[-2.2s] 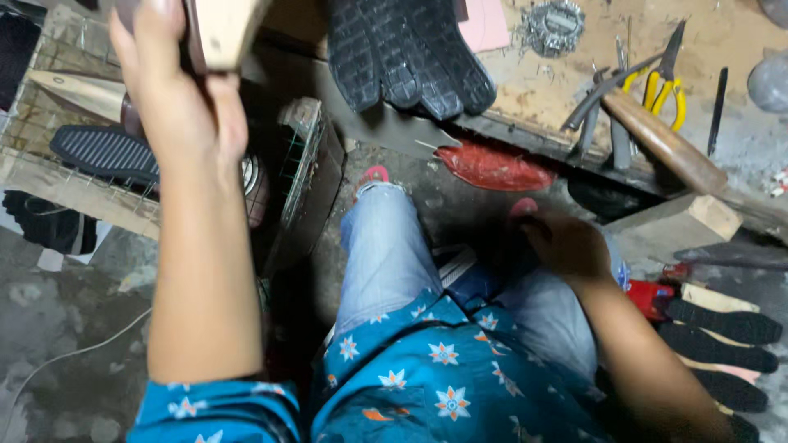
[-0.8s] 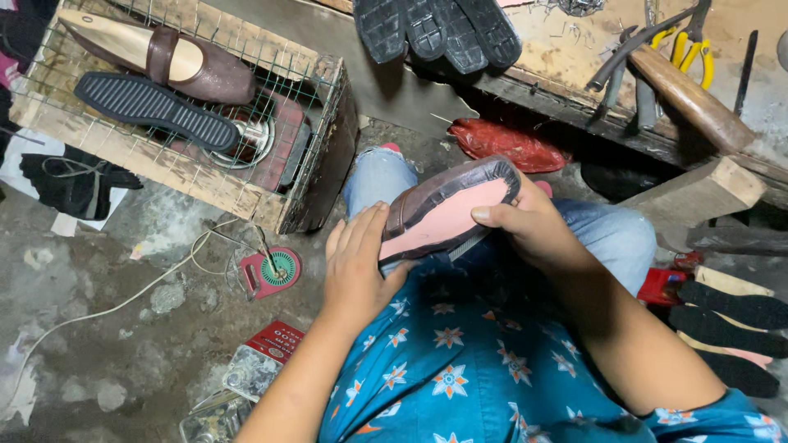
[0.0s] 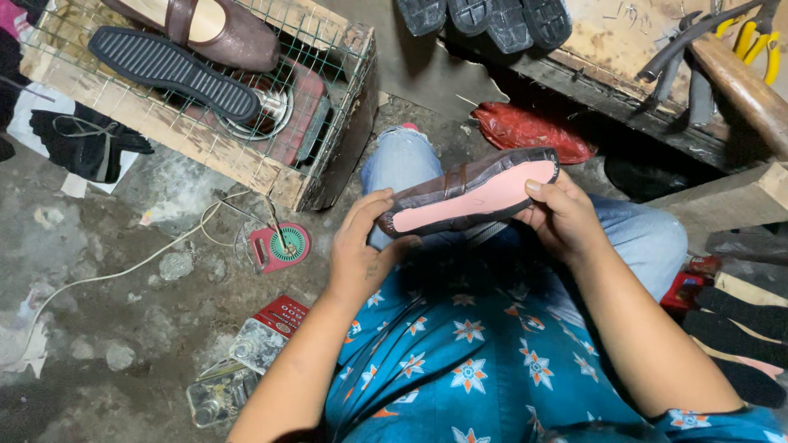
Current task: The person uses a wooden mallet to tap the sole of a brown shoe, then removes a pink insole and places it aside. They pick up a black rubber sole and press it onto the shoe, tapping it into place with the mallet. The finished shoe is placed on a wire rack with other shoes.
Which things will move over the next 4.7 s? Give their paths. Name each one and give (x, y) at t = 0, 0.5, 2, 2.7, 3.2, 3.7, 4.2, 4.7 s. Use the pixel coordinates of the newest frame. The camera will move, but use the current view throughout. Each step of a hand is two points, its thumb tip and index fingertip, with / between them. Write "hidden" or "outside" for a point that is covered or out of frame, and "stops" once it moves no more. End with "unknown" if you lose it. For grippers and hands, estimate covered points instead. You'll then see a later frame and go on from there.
brown strap shoe on wooden last: (468, 193) (465, 191) (430, 217) (435, 216) (433, 218) (435, 224) (440, 228) (433, 223)
left hand: (414, 241)/(389, 201) (408, 228)/(369, 194) (437, 205)/(410, 126) (446, 204)/(420, 125) (440, 210)/(423, 131) (443, 214)/(436, 141) (434, 199)/(435, 141) (428, 199)/(429, 140)
right hand: (531, 185)/(518, 165) (530, 186)/(519, 166) (461, 181)/(465, 153) (461, 177)/(465, 149) (466, 179)/(477, 159) (458, 185)/(455, 170) (455, 186)/(455, 174) (452, 195)/(448, 172)

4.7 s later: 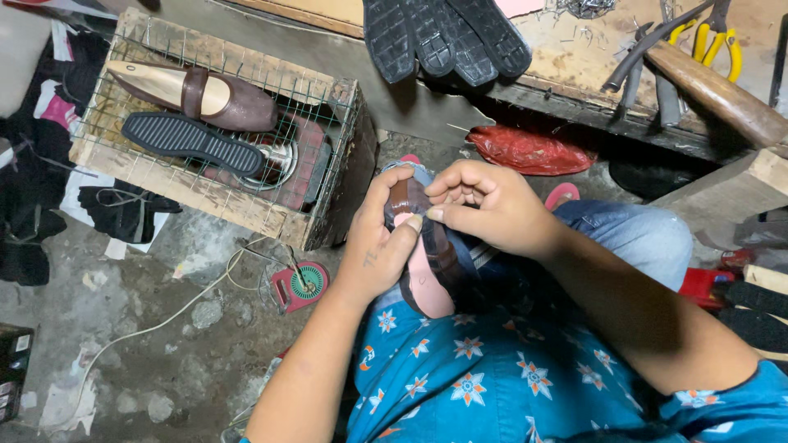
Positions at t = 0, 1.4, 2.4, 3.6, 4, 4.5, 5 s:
brown strap shoe on wooden last: (422, 246) (426, 244) (419, 244) (413, 198) (394, 42) outside outside
brown strap shoe on wooden last: (196, 96) (196, 96) (196, 96) (196, 96) (196, 96) outside (239, 24)
left hand: (414, 224)/(408, 172) (414, 215)/(406, 170) (406, 216)/(400, 167) (324, 170)/(322, 139) (350, 34)/(348, 9) outside (218, 48)/(227, 28)
right hand: (438, 218)/(432, 198) (441, 218)/(433, 204) (429, 225)/(439, 211) (481, 185)/(473, 164) (449, 80)/(417, 100) (411, 33)/(407, 18) (319, 15)/outside

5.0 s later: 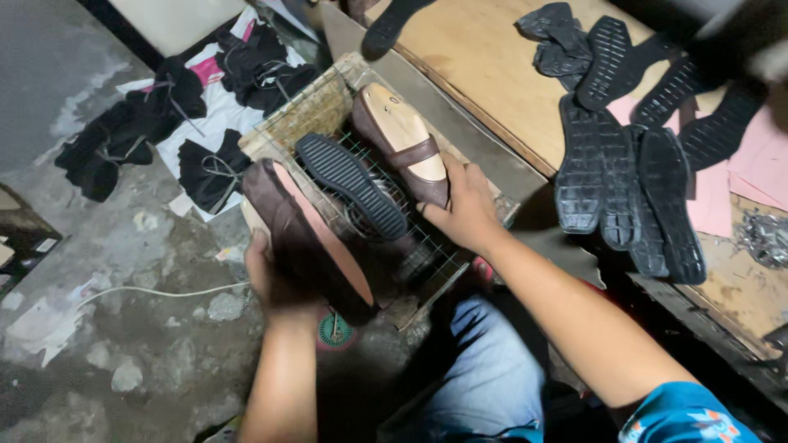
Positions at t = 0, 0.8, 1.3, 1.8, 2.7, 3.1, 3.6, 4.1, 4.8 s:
brown strap shoe on wooden last: (401, 145) outside stops
brown strap shoe on wooden last: (305, 240) outside hidden hidden outside outside outside outside outside
left hand: (255, 227)/(284, 202) (310, 346)/(352, 362) unknown
right hand: (424, 209)/(445, 150) (380, 322)/(367, 229) outside outside outside outside outside outside outside

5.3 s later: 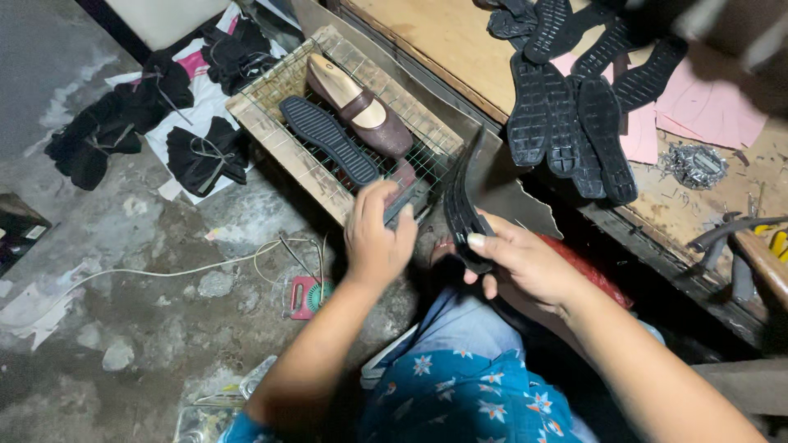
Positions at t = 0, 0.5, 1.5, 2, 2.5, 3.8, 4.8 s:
brown strap shoe on wooden last: (542, 322) (542, 322) hidden hidden outside outside outside
black ribbed rubber sole: (329, 140) (333, 182) (255, 257) outside outside outside outside
black ribbed rubber sole: (462, 199) (416, 210) (319, 142) (102, 226) stops
left hand: (414, 205)/(397, 177) (324, 195)/(325, 180) (196, 280)/(218, 290) outside outside/(450, 434) outside outside
right hand: (474, 240)/(451, 220) (475, 268)/(448, 241) (333, 185)/(340, 152) outside unknown

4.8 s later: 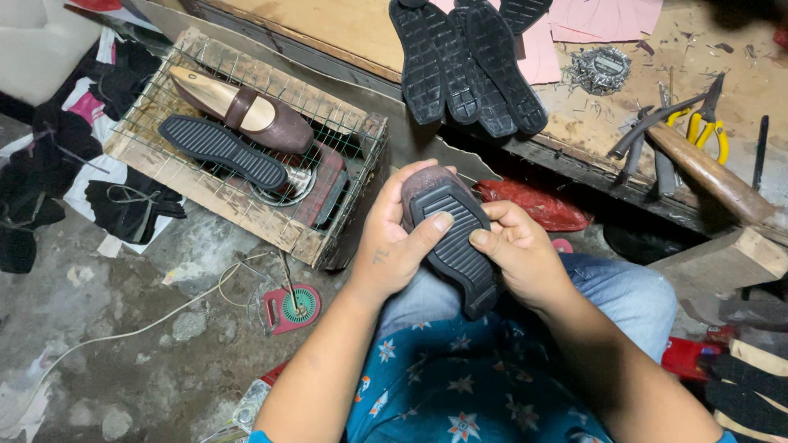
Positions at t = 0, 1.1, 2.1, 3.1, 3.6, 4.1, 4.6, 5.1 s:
brown strap shoe on wooden last: (437, 209) (434, 215) (393, 217) (466, 247) (503, 269) (517, 273) (516, 258) (448, 273)
black ribbed rubber sole: (456, 244) (452, 250) (404, 194) (480, 229) (496, 290) (510, 293) (514, 285) (460, 317)
left hand: (446, 220)/(434, 165) (436, 217)/(428, 175) (343, 150)/(355, 156) (418, 218)/(411, 201) (449, 284)/(447, 252) (487, 291)/(476, 258) (486, 294)/(471, 277) (425, 216)/(447, 206)
right hand: (478, 234)/(472, 218) (470, 238)/(465, 224) (458, 260)/(461, 219) (553, 277)/(561, 227) (563, 329)/(569, 303) (564, 321)/(571, 298) (562, 283)/(571, 261) (489, 294)/(482, 270)

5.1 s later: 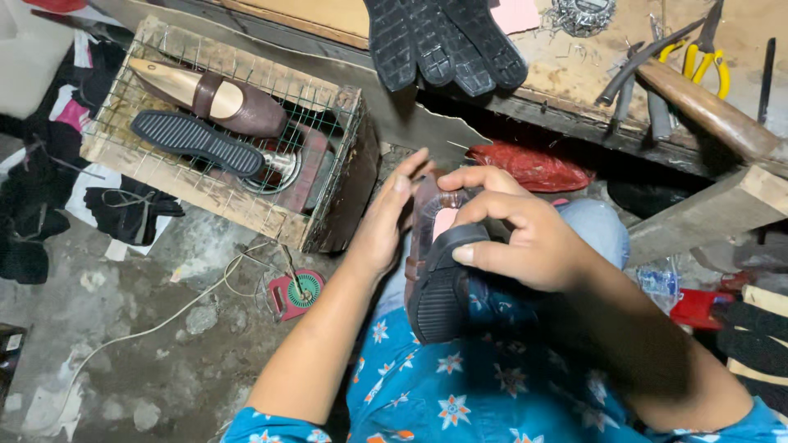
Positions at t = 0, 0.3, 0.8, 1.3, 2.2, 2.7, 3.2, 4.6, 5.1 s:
brown strap shoe on wooden last: (428, 240) (421, 231) (422, 233) (427, 236) (520, 229) (521, 227) (521, 227) (489, 229) (488, 233)
black ribbed rubber sole: (443, 283) (439, 271) (438, 276) (434, 285) (509, 251) (507, 250) (507, 251) (490, 252) (495, 255)
left hand: (400, 183)/(425, 171) (412, 172)/(443, 170) (413, 198)/(441, 177) (448, 262)/(440, 206) (446, 266)/(437, 225) (442, 257)/(438, 223) (439, 251)/(440, 226) (427, 243)/(435, 223) (441, 257)/(443, 225)
right hand: (469, 256)/(460, 233) (466, 255)/(463, 207) (467, 259)/(470, 221) (464, 271)/(468, 239) (460, 270)/(453, 231) (457, 256)/(452, 237) (455, 255)/(461, 218) (492, 248)/(504, 236) (476, 256)/(481, 243)

